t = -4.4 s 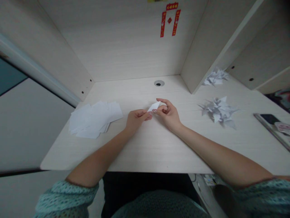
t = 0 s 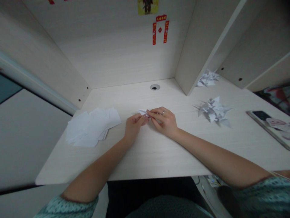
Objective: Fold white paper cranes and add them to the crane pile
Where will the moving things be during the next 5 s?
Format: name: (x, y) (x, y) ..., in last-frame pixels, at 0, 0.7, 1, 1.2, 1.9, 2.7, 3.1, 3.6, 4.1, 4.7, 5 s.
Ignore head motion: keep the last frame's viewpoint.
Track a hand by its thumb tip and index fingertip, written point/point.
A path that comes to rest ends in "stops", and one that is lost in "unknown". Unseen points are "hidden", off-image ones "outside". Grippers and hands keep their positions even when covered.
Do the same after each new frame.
left hand: (148, 115)/(149, 117) (149, 118)/(147, 120) (148, 116)/(147, 119) (149, 116)/(146, 119) (149, 118)/(147, 111) (150, 119)/(147, 111) (148, 117)/(147, 110) (148, 118)/(146, 109) (147, 118)/(148, 113) stops
right hand: (151, 118)/(146, 113) (150, 117)/(147, 112) (152, 115)/(148, 112) (152, 115)/(149, 114) (151, 118)/(149, 116) (152, 117)/(151, 118) (151, 118)/(151, 119) (152, 118)/(150, 119) (151, 117)/(148, 114) (150, 118)/(150, 117) (150, 119)/(150, 118)

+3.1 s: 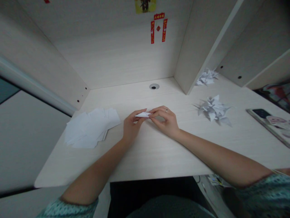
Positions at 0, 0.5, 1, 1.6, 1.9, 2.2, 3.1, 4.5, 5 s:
left hand: (148, 117)/(146, 110) (147, 117)/(145, 108) (146, 117)/(147, 113) (146, 118)/(148, 114) (146, 118)/(147, 114) (146, 118)/(147, 114) (149, 118)/(149, 114) (144, 112)/(143, 113) (145, 114)/(146, 113)
right hand: (151, 117)/(150, 119) (151, 117)/(149, 118) (151, 117)/(148, 114) (150, 118)/(149, 117) (150, 118)/(149, 118) (149, 119)/(148, 118) (150, 118)/(149, 116) (148, 120)/(145, 113) (150, 116)/(147, 113)

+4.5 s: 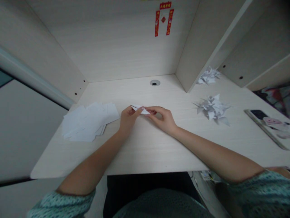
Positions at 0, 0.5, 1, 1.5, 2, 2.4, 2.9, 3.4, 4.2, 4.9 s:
left hand: (144, 108)/(142, 109) (145, 110)/(146, 109) (147, 111)/(148, 112) (146, 111)/(147, 113) (145, 110)/(146, 111) (144, 108)/(142, 113) (143, 108)/(140, 113) (144, 109)/(140, 114) (146, 111)/(143, 114) (146, 110)/(139, 119)
right hand: (147, 116)/(144, 109) (150, 112)/(146, 109) (151, 112)/(148, 111) (150, 115)/(146, 112) (149, 118)/(143, 115) (146, 115)/(147, 113) (146, 116)/(147, 114) (146, 115)/(148, 117) (146, 114)/(147, 115) (145, 115)/(146, 117)

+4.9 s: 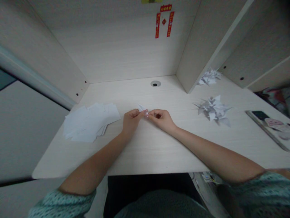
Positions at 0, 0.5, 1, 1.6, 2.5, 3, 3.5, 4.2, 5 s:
partly folded white paper crane: (144, 111) (144, 113) (144, 113) (143, 113) (143, 112) (144, 113) (145, 115) (147, 114) (149, 116)
left hand: (147, 111)/(140, 120) (146, 110)/(143, 117) (145, 109)/(146, 112) (144, 108)/(145, 112) (142, 107)/(146, 108) (142, 107)/(144, 111) (145, 108)/(145, 114) (146, 111)/(148, 112) (147, 112)/(149, 114)
right hand: (146, 116)/(147, 118) (146, 116)/(147, 120) (145, 118)/(147, 123) (145, 119)/(146, 124) (147, 116)/(147, 119) (148, 116)/(146, 118) (149, 118)/(145, 113) (148, 117)/(146, 114) (149, 115)/(149, 117)

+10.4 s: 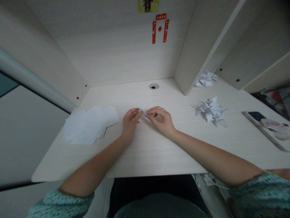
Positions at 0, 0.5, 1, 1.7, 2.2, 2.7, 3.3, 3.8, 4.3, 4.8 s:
left hand: (142, 112)/(141, 110) (143, 112)/(145, 111) (143, 112)/(146, 111) (144, 113)/(147, 112) (144, 112)/(146, 112) (144, 113)/(146, 112) (145, 113)/(146, 113) (143, 112)/(145, 114) (145, 113)/(145, 116) (143, 113)/(143, 118)

